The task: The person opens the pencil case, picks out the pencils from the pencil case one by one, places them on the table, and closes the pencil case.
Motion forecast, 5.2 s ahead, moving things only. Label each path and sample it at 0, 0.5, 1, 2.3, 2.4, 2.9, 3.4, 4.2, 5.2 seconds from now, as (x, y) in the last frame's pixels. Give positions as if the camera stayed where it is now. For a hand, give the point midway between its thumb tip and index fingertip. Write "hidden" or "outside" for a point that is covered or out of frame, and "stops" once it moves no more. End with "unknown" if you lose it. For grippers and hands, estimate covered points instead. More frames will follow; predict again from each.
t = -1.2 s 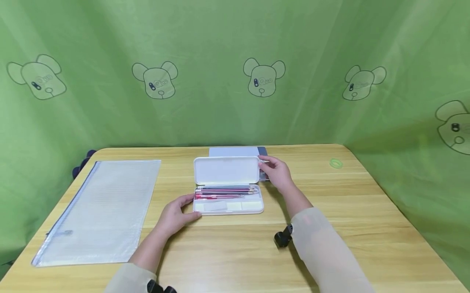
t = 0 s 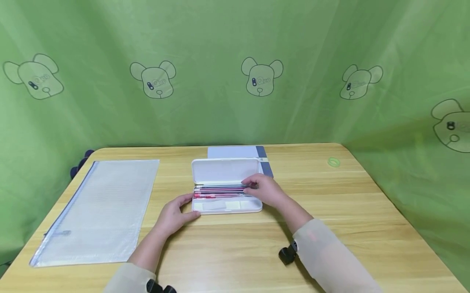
red pencil: (224, 191) (224, 191) (225, 190) (310, 183) (315, 184) (316, 189) stops
right hand: (255, 187) (253, 189) (254, 190) (337, 191) (341, 191) (342, 192) (341, 189) (297, 181) (255, 189)

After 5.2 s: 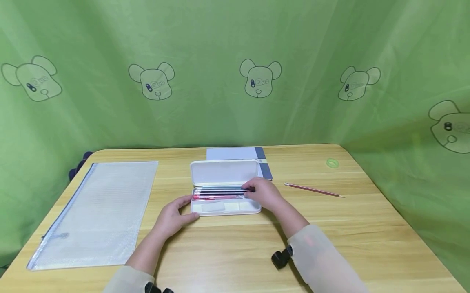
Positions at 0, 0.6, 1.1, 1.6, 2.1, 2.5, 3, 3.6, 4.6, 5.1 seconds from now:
dark blue pencil: (223, 191) (223, 191) (224, 191) (234, 186) (267, 187) (297, 190) (311, 194) stops
right hand: (254, 190) (255, 191) (254, 192) (265, 190) (297, 192) (327, 195) (340, 198) (341, 198) (307, 189) (271, 187)

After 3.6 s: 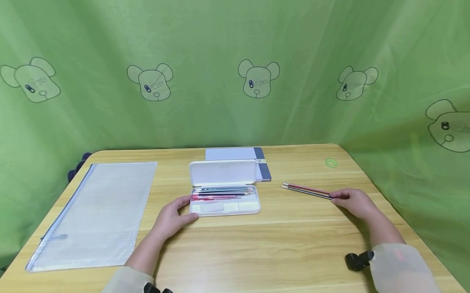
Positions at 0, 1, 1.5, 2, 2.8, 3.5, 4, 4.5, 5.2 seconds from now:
dark blue pencil: (222, 195) (222, 195) (222, 195) (222, 195) (222, 193) (226, 192) (244, 189) (282, 191) (310, 196)
right hand: (340, 198) (306, 189) (270, 187) (255, 190) (253, 192) (259, 190) (277, 190) (313, 193) (343, 199)

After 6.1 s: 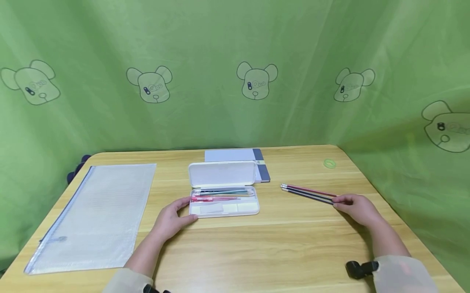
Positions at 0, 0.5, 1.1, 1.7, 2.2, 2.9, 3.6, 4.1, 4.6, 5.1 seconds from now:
light teal pencil: (222, 193) (222, 193) (222, 193) (222, 193) (222, 193) (221, 190) (250, 187) (289, 191) (308, 198) (310, 199)
right hand: (342, 201) (320, 190) (267, 186) (247, 190) (245, 191) (245, 191) (275, 191) (312, 196) (329, 202) (330, 203)

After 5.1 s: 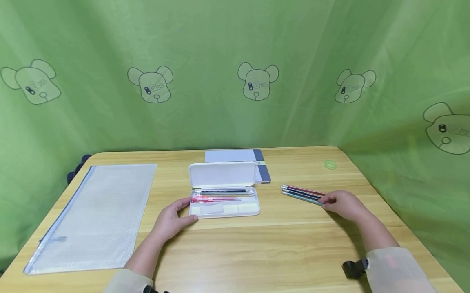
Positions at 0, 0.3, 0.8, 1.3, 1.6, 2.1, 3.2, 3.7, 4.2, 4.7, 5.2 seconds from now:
light teal pencil: (222, 190) (222, 190) (222, 190) (222, 190) (222, 190) (222, 190) (222, 192) (221, 194) (224, 192) (250, 186) (289, 191)
right hand: (331, 204) (330, 204) (313, 195) (278, 189) (258, 189) (246, 192) (248, 195) (248, 195) (253, 191) (278, 190) (315, 197)

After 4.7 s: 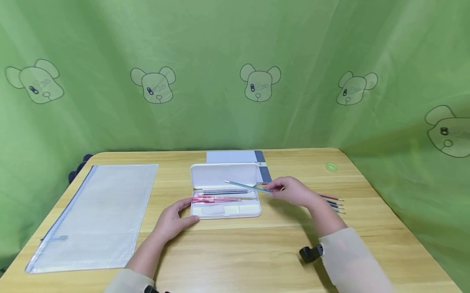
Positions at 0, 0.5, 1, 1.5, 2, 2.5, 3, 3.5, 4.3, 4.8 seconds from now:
light teal pencil: (251, 187) (291, 193) (311, 205) (313, 206) stops
yellow pencil: (225, 198) (225, 198) (225, 198) (225, 198) (225, 198) (225, 198) (225, 198) (225, 198) (224, 195) (230, 188)
right hand: (279, 191) (316, 199) (336, 209) (337, 211) (333, 208) (297, 195) (261, 190) (251, 196) (252, 195) (260, 192)

